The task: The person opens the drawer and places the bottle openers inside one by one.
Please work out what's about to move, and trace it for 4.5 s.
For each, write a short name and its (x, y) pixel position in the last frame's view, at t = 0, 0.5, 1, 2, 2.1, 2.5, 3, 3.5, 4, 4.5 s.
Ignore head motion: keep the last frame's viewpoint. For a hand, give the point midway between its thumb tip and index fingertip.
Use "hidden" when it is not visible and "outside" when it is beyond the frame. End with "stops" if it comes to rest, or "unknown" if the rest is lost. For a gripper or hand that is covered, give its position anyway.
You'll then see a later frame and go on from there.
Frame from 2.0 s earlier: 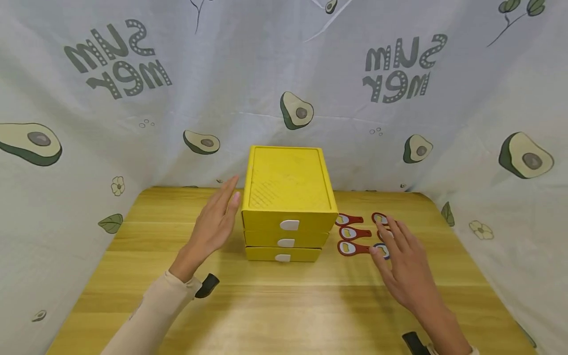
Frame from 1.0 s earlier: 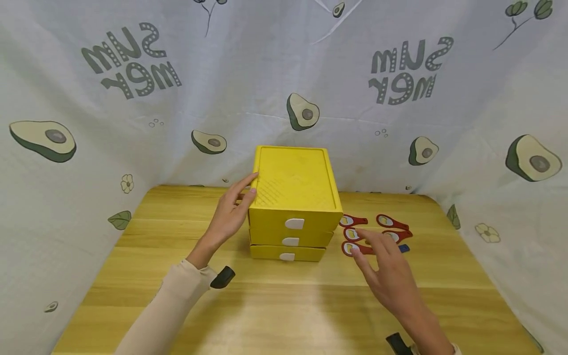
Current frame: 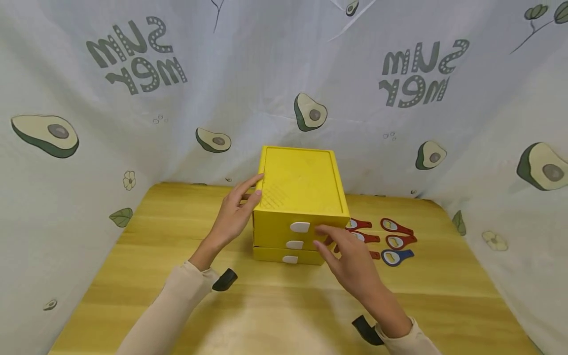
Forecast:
yellow plastic drawer with white handle: (300, 224) (300, 224) (298, 225) (301, 234) (301, 234) (301, 238) (302, 241) (302, 246) (303, 251) (303, 253)
right hand: (326, 241) (319, 236) (319, 235) (321, 256) (321, 257) (322, 263) (322, 275) (322, 287) (325, 300) (328, 304)

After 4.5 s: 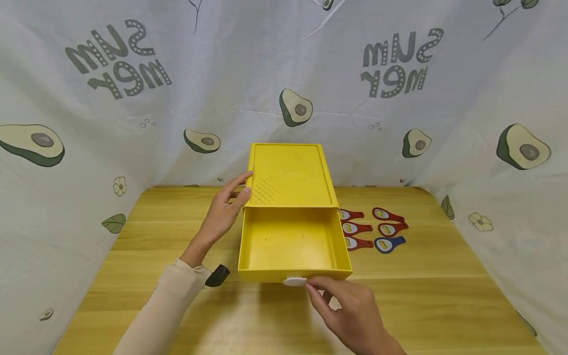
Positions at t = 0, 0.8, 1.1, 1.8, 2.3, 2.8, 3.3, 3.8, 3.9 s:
right hand: (319, 291) (371, 278) (368, 263) (361, 248) (356, 246) (356, 249) stops

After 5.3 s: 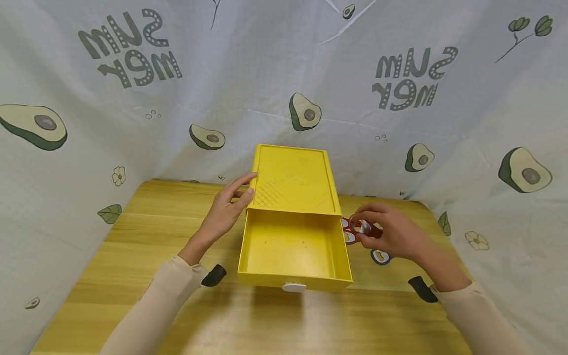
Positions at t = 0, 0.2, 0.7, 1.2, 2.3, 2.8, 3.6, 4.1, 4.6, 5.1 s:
red bottle opener: (367, 229) (367, 226) (363, 223) (361, 221) (294, 236) (279, 242) (269, 255) stops
right hand: (368, 233) (368, 230) (363, 228) (360, 228) (293, 247) (278, 250) (282, 243) (309, 226) (331, 216) (357, 210)

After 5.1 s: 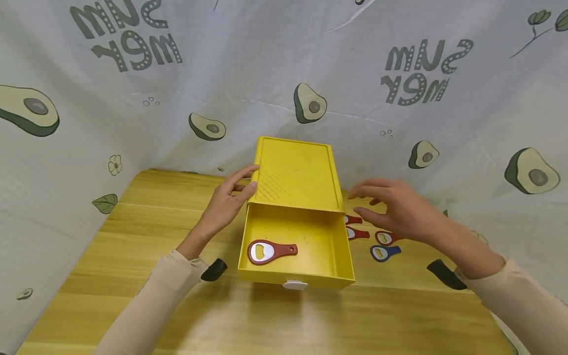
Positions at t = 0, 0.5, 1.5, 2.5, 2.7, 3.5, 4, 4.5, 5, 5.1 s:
blue bottle opener: (384, 252) (384, 252) (384, 252) (381, 251) (381, 251) (379, 252) (379, 244) (379, 237) (380, 229) (381, 227)
right hand: (363, 209) (388, 214) (389, 255) (385, 260) (385, 258) (384, 259) (384, 252) (383, 242) (384, 234) (384, 232)

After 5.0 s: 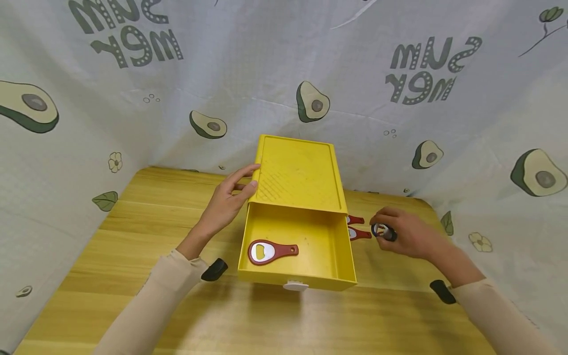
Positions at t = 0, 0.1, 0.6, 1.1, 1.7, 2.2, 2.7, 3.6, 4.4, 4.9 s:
blue bottle opener: (384, 232) (385, 230) (385, 223) (378, 218) (368, 215) (349, 220) (323, 229) (310, 237) (308, 230) (308, 230)
right hand: (386, 235) (387, 233) (385, 225) (377, 219) (362, 217) (345, 220) (320, 233) (311, 243) (330, 244) (340, 283)

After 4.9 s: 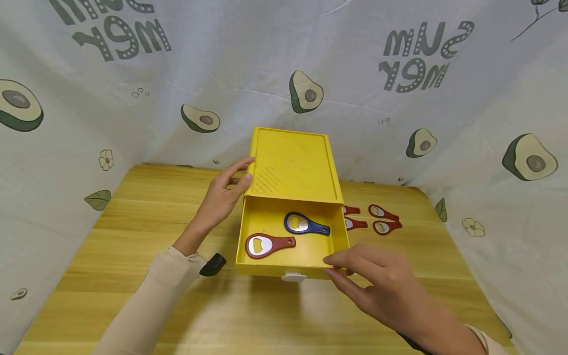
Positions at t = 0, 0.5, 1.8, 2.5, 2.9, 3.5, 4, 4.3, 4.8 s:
yellow plastic drawer with white handle: (294, 239) (294, 239) (294, 231) (294, 217) (293, 212) stops
right hand: (337, 273) (327, 289) (312, 271) (312, 237) (309, 224) (310, 215) (314, 218) (313, 228) (303, 233)

